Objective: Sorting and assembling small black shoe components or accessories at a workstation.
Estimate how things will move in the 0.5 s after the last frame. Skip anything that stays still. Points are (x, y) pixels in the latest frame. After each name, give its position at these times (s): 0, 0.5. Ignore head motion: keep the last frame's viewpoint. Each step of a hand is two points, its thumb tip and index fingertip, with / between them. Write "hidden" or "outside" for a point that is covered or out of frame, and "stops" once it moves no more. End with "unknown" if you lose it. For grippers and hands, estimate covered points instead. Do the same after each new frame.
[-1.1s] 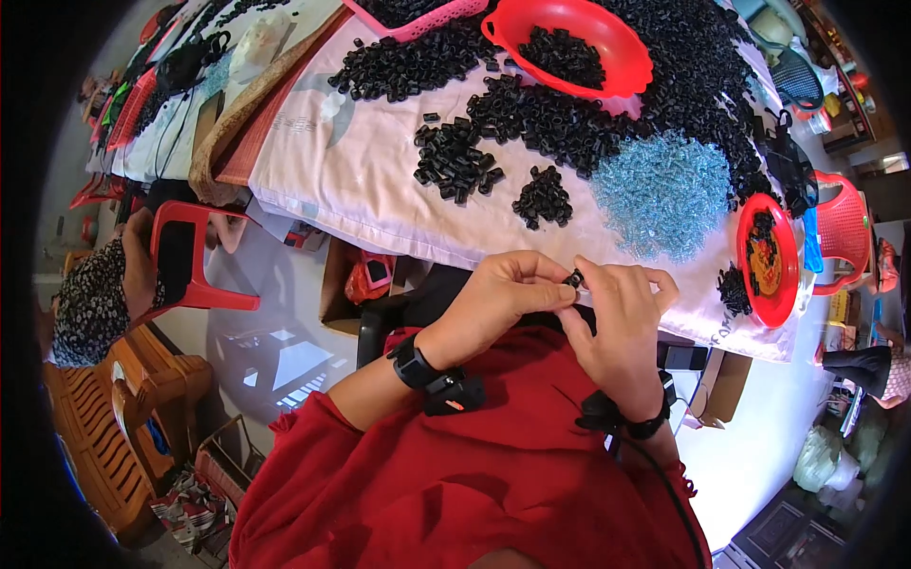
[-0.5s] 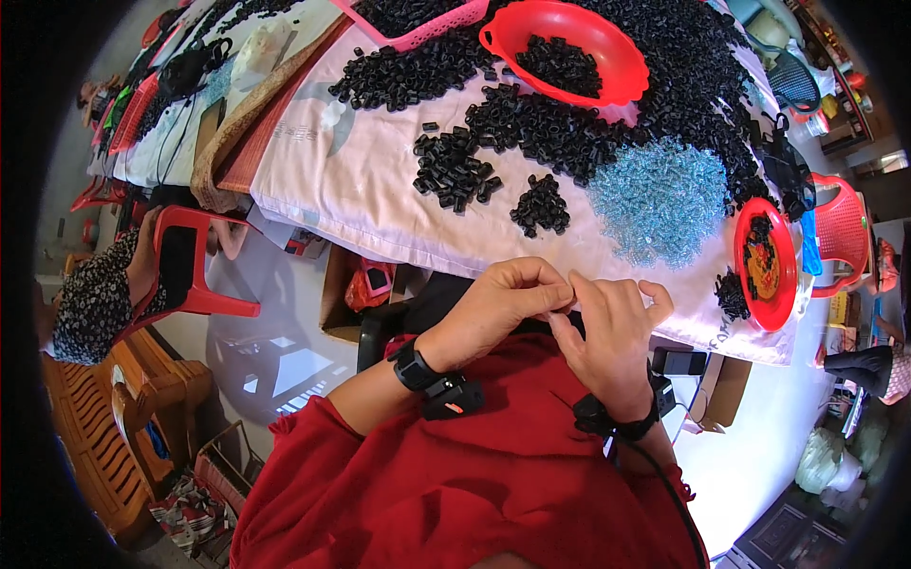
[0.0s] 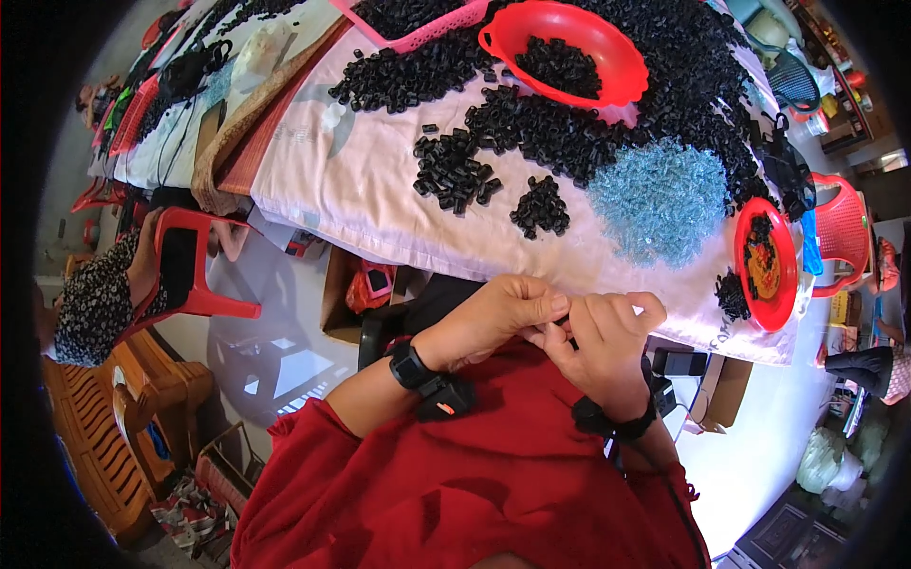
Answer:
left hand: (559, 293)/(565, 323) (553, 255)/(554, 264)
right hand: (559, 320)/(571, 318) (572, 298)/(588, 259)

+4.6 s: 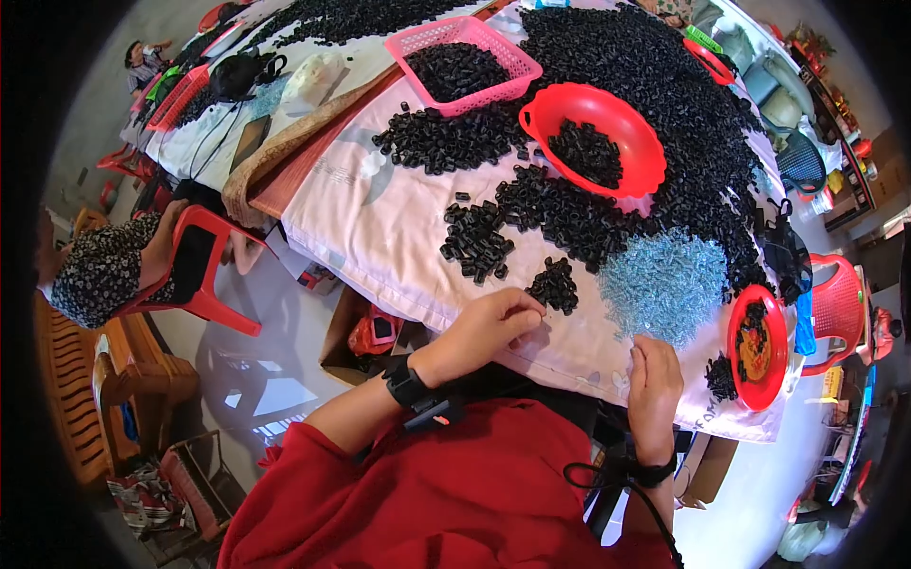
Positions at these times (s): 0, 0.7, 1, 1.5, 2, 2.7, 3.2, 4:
left hand: (536, 316)/(539, 310) (553, 347)/(573, 344) (546, 350)/(559, 349) (540, 355)/(551, 347) (541, 344)/(554, 337) (546, 354)/(556, 346) stops
right hand: (640, 354)/(643, 340) (583, 354)/(582, 346) (659, 332)/(659, 322) (659, 284)/(650, 276) (577, 349)/(576, 337) (571, 354)/(571, 345) (570, 355)/(568, 344) (581, 308)/(565, 272)

